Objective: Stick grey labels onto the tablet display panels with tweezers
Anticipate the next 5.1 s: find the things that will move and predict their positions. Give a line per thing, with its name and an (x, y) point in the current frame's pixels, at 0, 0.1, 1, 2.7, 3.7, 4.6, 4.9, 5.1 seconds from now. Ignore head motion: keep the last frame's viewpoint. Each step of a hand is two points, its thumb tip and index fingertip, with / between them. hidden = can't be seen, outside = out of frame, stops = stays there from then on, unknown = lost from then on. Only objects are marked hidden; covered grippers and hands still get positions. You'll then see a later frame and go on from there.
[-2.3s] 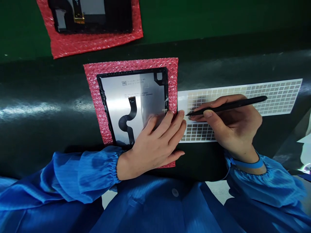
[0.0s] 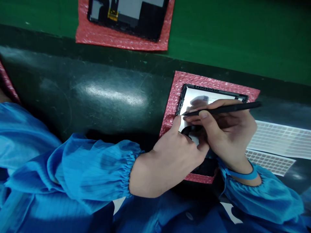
black tweezers: (223, 109) (222, 109) (300, 147) (304, 149) (272, 169) (280, 170) (297, 165) (284, 152)
tablet display panel on pink bubble wrap: (211, 128) (211, 128) (209, 140) (195, 34) stops
tablet display panel on pink bubble wrap: (127, 16) (127, 16) (127, 16) (166, 73) (201, 140) stops
left hand: (190, 146)/(195, 140) (190, 145)/(196, 138) (185, 122)/(174, 117) unknown
right hand: (199, 111)/(208, 107) (200, 111)/(209, 107) (271, 142)/(284, 140) (286, 146)/(287, 139) (248, 165)/(255, 160) (258, 167)/(261, 163) (271, 159)/(277, 157) (262, 148)/(266, 145)

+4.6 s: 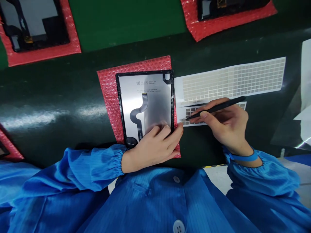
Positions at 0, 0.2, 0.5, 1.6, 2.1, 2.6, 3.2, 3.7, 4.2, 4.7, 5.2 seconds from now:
black tweezers: (216, 108) (219, 96) (206, 89) (205, 91) (229, 85) (219, 91) (219, 90) (218, 88) (227, 70) (141, 81) (142, 81)
left hand: (180, 152)/(182, 130) (181, 153)/(183, 131) (174, 133)/(174, 114) (173, 130)/(173, 108) (176, 127)/(173, 106) (183, 137)/(184, 108) (184, 135)/(185, 109) (183, 135)/(185, 108) (181, 145)/(179, 115) (145, 128)/(154, 111) (146, 129)/(154, 113)
right hand: (199, 113)/(203, 110) (201, 101)/(206, 96) (189, 94)/(194, 90) (186, 100)/(190, 92) (204, 96)/(211, 86) (196, 102)/(200, 90) (196, 103)/(200, 89) (195, 101)/(199, 88) (199, 80)/(205, 73) (131, 90)/(133, 85) (132, 89)/(133, 85)

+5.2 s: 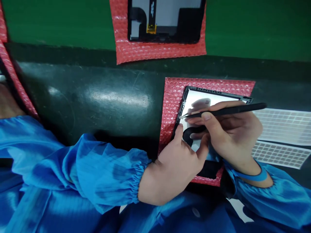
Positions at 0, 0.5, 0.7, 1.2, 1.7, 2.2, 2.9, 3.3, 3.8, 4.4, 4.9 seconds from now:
black tweezers: (225, 111) (225, 111) (227, 110) outside (310, 131) (310, 129) (310, 127) (307, 128) outside (279, 162) (281, 164)
tablet display panel on pink bubble wrap: (211, 131) (211, 131) (211, 131) (211, 131) (217, 140) outside (214, 13) stops
tablet display panel on pink bubble wrap: (166, 18) (166, 18) (166, 18) (166, 18) (166, 18) (166, 18) outside (129, 2) (183, 125) (196, 129) (196, 129)
left hand: (191, 151)/(202, 136) (193, 144)/(204, 133) (192, 145)/(205, 132) (176, 123)/(161, 127) (196, 114)/(180, 88) outside outside unknown
right hand: (202, 112)/(207, 110) (201, 112)/(207, 109) (203, 111)/(209, 109) (277, 124)/(290, 120) (290, 126)/(287, 122) (296, 129)/(282, 119) (297, 126)/(282, 116) (287, 126)/(286, 119) (307, 132)/(302, 124) (252, 160)/(259, 156) (251, 161)/(260, 155)

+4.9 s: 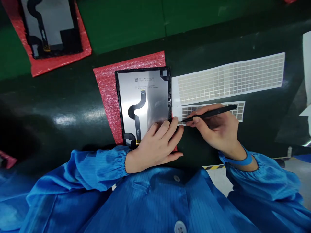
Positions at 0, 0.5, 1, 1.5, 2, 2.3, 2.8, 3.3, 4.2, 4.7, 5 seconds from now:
black tweezers: (210, 114) (206, 88) (200, 83) (201, 83) (227, 67) (227, 61) (221, 53) (220, 53) (220, 48) (164, 73) (139, 79)
left hand: (181, 152)/(181, 126) (183, 147)/(170, 117) (176, 135)/(168, 107) (177, 135)/(170, 105) (184, 130)/(179, 100) (186, 131)/(182, 104) (189, 126)/(183, 96) (187, 122)/(184, 96) (187, 121)/(184, 95) (149, 133)/(156, 117) (141, 124)/(151, 108)
right hand: (191, 120)/(195, 113) (190, 94)/(194, 90) (184, 93)/(188, 86) (183, 94)/(186, 85) (203, 83)/(211, 71) (198, 80)/(205, 64) (197, 71)/(202, 58) (196, 72)/(201, 58) (200, 64)/(206, 54) (149, 84)/(153, 77) (129, 84)/(134, 82)

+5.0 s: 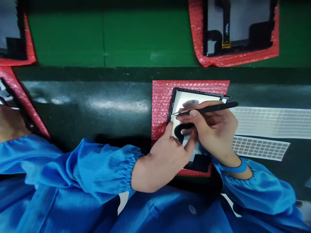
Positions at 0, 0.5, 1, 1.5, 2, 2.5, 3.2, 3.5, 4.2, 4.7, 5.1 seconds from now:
black tweezers: (207, 109) (205, 108) (206, 108) (239, 111) (285, 123) (286, 126) (289, 122) (293, 125) (285, 125) (280, 147) (275, 144)
tablet display panel on pink bubble wrap: (197, 129) (197, 129) (197, 129) (197, 129) (207, 139) outside hidden hidden hidden hidden hidden
tablet display panel on pink bubble wrap: (239, 25) (239, 25) (239, 25) (239, 25) (239, 25) (239, 25) (137, 17) (130, 1) (175, 126) (187, 130) (187, 130)
left hand: (181, 144)/(192, 129) (185, 144)/(192, 133) (182, 153)/(190, 134) (183, 142)/(172, 127) (172, 133)/(163, 128) outside (116, 12)/(111, 22) outside (167, 149)/(155, 121) (214, 177)/(223, 160) (216, 176)/(221, 149)
right hand: (190, 110)/(196, 109) (187, 109)/(194, 107) (187, 110)/(192, 107) (215, 110)/(224, 107) (263, 120)/(268, 118) (278, 124)/(269, 120) (280, 121)/(268, 115) (283, 124)/(272, 117) (267, 123)/(268, 118) (256, 146)/(259, 140) (252, 144)/(256, 138)

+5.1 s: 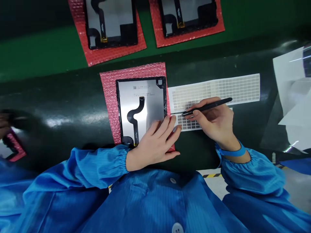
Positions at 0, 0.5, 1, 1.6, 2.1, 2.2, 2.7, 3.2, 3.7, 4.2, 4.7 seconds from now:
black tweezers: (207, 107) (208, 106) (211, 100) (189, 92) (190, 91) (190, 92) (190, 91) (206, 77) (205, 77) (205, 75) (204, 71)
left hand: (179, 152)/(179, 126) (180, 152)/(179, 127) (186, 158)/(181, 126) (168, 132)/(167, 113) (169, 132)/(167, 112) (169, 133)/(167, 112) (171, 132)/(166, 108) (175, 125)/(168, 106) (178, 126)/(177, 99) stops
right hand: (192, 112)/(196, 106) (192, 111)/(196, 106) (197, 103)/(201, 99) (177, 100)/(181, 93) (176, 99)/(180, 94) (176, 99)/(180, 93) (176, 99)/(180, 93) (188, 87)/(194, 78) (187, 88)/(193, 78) (188, 87)/(192, 77) (190, 81)/(196, 73)

